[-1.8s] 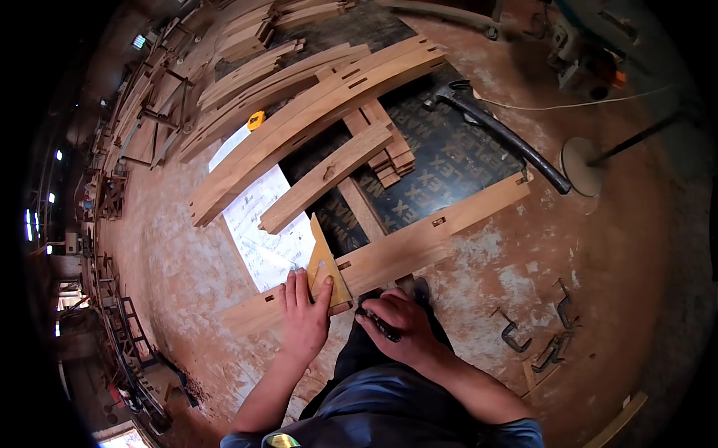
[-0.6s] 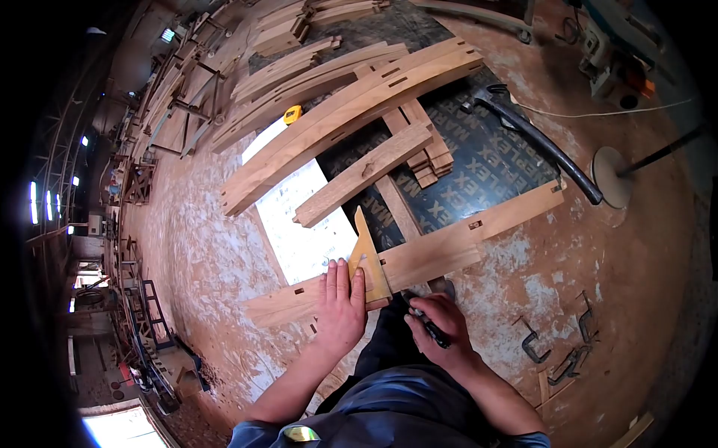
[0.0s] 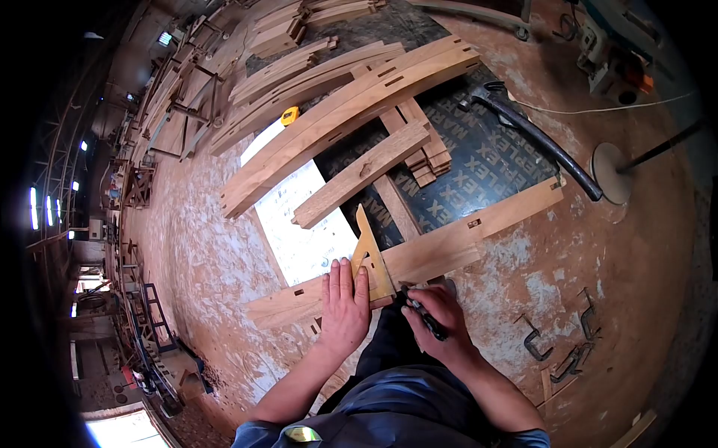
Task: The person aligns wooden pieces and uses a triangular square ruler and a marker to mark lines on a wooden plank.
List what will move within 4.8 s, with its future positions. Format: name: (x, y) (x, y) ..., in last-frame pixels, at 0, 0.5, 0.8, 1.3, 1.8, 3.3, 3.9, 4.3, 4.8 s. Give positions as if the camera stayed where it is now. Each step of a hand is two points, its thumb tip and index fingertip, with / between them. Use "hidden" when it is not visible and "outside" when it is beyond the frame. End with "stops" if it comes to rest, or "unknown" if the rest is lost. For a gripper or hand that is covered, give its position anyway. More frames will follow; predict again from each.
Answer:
yellow triangular square ruler: (370, 262) (371, 262) (371, 262) (371, 261) (324, 281) (296, 290) stops
black marker pen: (424, 317) (420, 313) (418, 311) (419, 314) (455, 326) (350, 357) (351, 356) (348, 355) (338, 347)
left hand: (361, 300)/(359, 269) (361, 300)/(360, 268) (364, 298)/(361, 268) (361, 298)/(360, 268) (326, 318)/(316, 287) (292, 322)/(286, 296) (297, 323)/(287, 295) stops
right hand: (407, 311)/(412, 295) (403, 307)/(408, 292) (400, 307)/(405, 290) (400, 308)/(405, 297) (432, 317)/(437, 305) (335, 347)/(336, 336) (334, 347)/(337, 336) (331, 347)/(333, 336) (325, 343)/(326, 332)

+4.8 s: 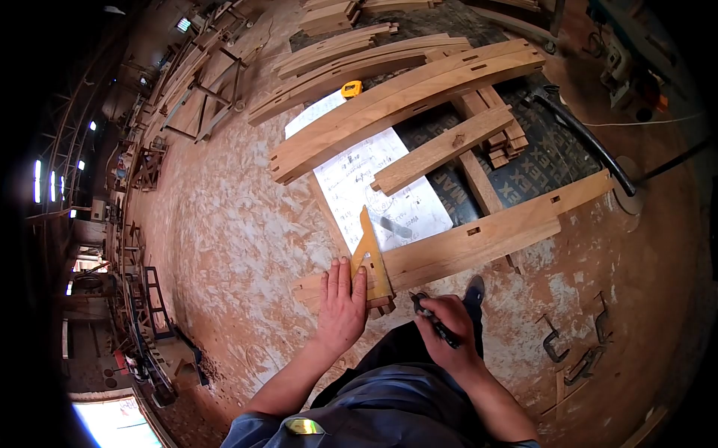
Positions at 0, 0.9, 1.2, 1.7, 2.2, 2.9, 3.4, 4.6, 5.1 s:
yellow triangular square ruler: (371, 260) (371, 260) (371, 260) (370, 260) (370, 260) (356, 264) stops
black marker pen: (435, 321) (427, 317) (421, 311) (413, 308) (409, 316) (420, 324) (415, 325) stops
left hand: (365, 303)/(359, 269) (365, 302)/(359, 269) (364, 301)/(359, 269) (360, 300)/(359, 270) (358, 300)/(359, 269) (344, 303)/(344, 273) stops
right hand: (418, 319)/(424, 304) (410, 312)/(415, 298) (406, 308)/(410, 294) (395, 304)/(401, 289) (396, 311)/(399, 298) (405, 319)/(407, 305) (400, 322)/(404, 306) stops

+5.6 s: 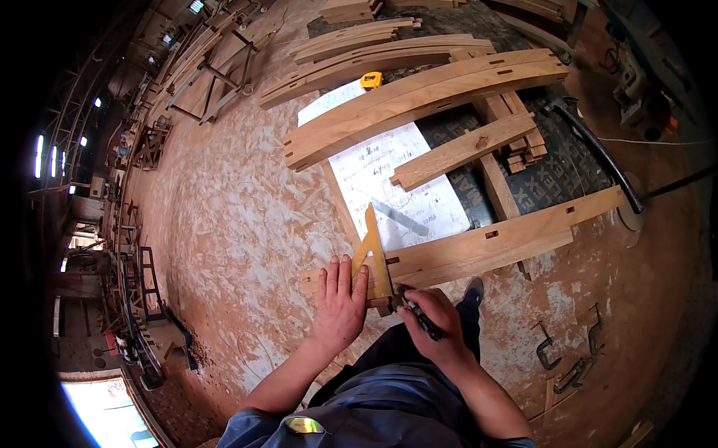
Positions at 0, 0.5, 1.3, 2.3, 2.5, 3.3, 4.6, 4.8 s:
yellow triangular square ruler: (374, 258) (372, 258) (373, 258) (262, 289) (264, 286) (269, 300) (300, 302) (303, 301)
black marker pen: (420, 316) (414, 309) (427, 343) (386, 343) (483, 323) (599, 276) (581, 249) (580, 247)
left hand: (358, 299)/(361, 268) (357, 298)/(361, 267) (355, 299)/(360, 267) (289, 316)/(265, 297) (287, 310)/(265, 290) (265, 311)/(281, 306) (304, 310)/(310, 300) (305, 307)/(311, 298)
right hand: (404, 310)/(409, 295) (396, 305)/(402, 290) (411, 335)/(414, 322) (374, 340)/(377, 322) (464, 318)/(470, 302) (590, 265)/(596, 256) (568, 243)/(577, 227) (566, 243)/(576, 227)

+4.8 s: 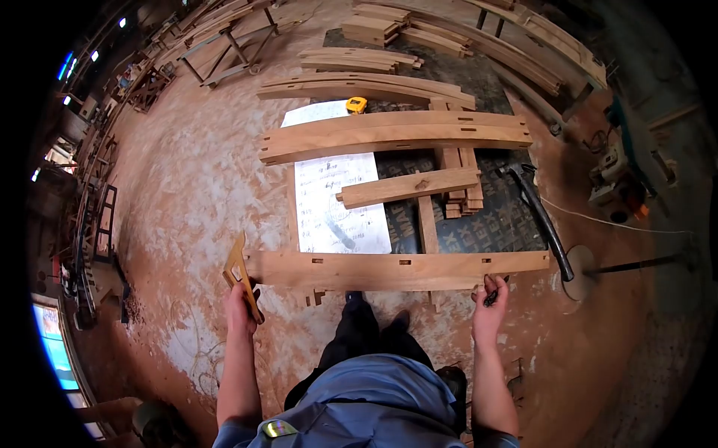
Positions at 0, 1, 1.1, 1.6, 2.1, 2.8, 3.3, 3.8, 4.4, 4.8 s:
yellow triangular square ruler: (240, 276) (266, 271) (290, 285) (308, 278) stops
black marker pen: (492, 296) (515, 265) (516, 263) (516, 255) (500, 278) (338, 287) (337, 287) (335, 287) (336, 303) (336, 308)
long mortised wooden plank: (397, 270) (386, 265) (388, 265) (391, 264) (389, 262) stops
left hand: (240, 280)/(247, 275) (249, 272)/(241, 250) (272, 277)/(265, 250) (300, 262)/(300, 245) (301, 261)/(302, 247) (304, 259)/(301, 248) stops
right hand: (479, 288)/(494, 277) (502, 255)/(515, 248) (502, 254)/(514, 248) (504, 249)/(514, 241) (487, 266)/(498, 247) (328, 294)/(328, 276) (328, 293)/(327, 275) (328, 294)/(325, 274) (329, 307)/(325, 288) (330, 313)/(326, 293)

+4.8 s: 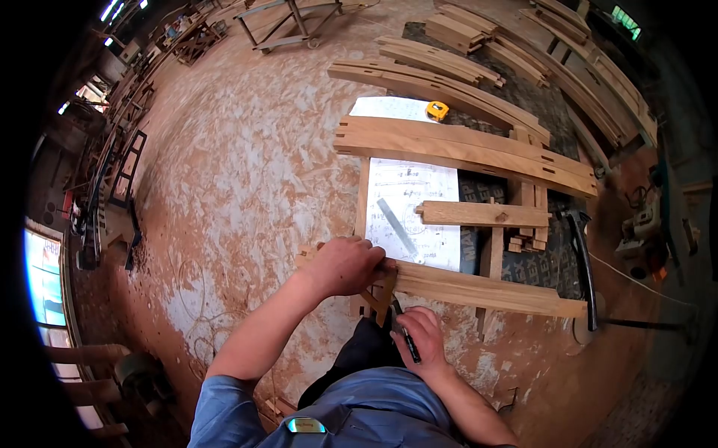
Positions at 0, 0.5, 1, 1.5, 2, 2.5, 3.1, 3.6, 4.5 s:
yellow triangular square ruler: (381, 293) (394, 296) (394, 296) (394, 296) (395, 298) (449, 305) (476, 313) (477, 313) hidden
black marker pen: (405, 332) (430, 319) (429, 317) (428, 316) (421, 338) (498, 339) (501, 333) stops
long mortised wooden plank: (448, 286) (453, 287) (454, 287) (454, 287) (454, 287) (480, 291) (497, 293) (501, 294) hidden
left hand: (382, 271)/(370, 263) (395, 275)/(384, 268) (395, 275)/(384, 268) (395, 275)/(384, 268) (394, 276)/(386, 267) (447, 290)/(440, 278) (475, 294)/(468, 280) (476, 293)/(470, 279) unknown
right hand: (395, 334)/(400, 316) (416, 320)/(426, 304) (415, 318)/(423, 301) (414, 318)/(424, 301) (411, 338)/(420, 322) (485, 332)/(499, 321) (489, 324)/(501, 316) stops

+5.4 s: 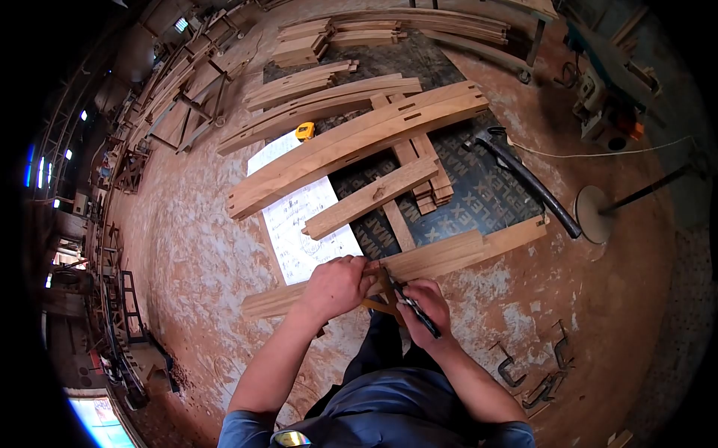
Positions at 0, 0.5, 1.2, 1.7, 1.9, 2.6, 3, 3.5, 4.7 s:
yellow triangular square ruler: (385, 296) (394, 295) (394, 293) (395, 292) (394, 292) (397, 295) (375, 304) (253, 306) (259, 293)
black marker pen: (415, 309) (435, 307) (431, 300) (429, 299) (429, 299) (481, 297) (447, 259) (443, 264) (450, 289)
long mortised wooden plank: (403, 265) (406, 265) (407, 264) (408, 264) (407, 264) (407, 266) (400, 273) (369, 284) (377, 285)
right hand: (400, 306)/(404, 292) (415, 301)/(422, 288) (411, 294)/(417, 281) (410, 295)/(416, 281) (410, 294)/(416, 280) (451, 293)/(459, 276) (446, 266)/(438, 250) (443, 275)/(432, 259) (430, 294)/(434, 274)

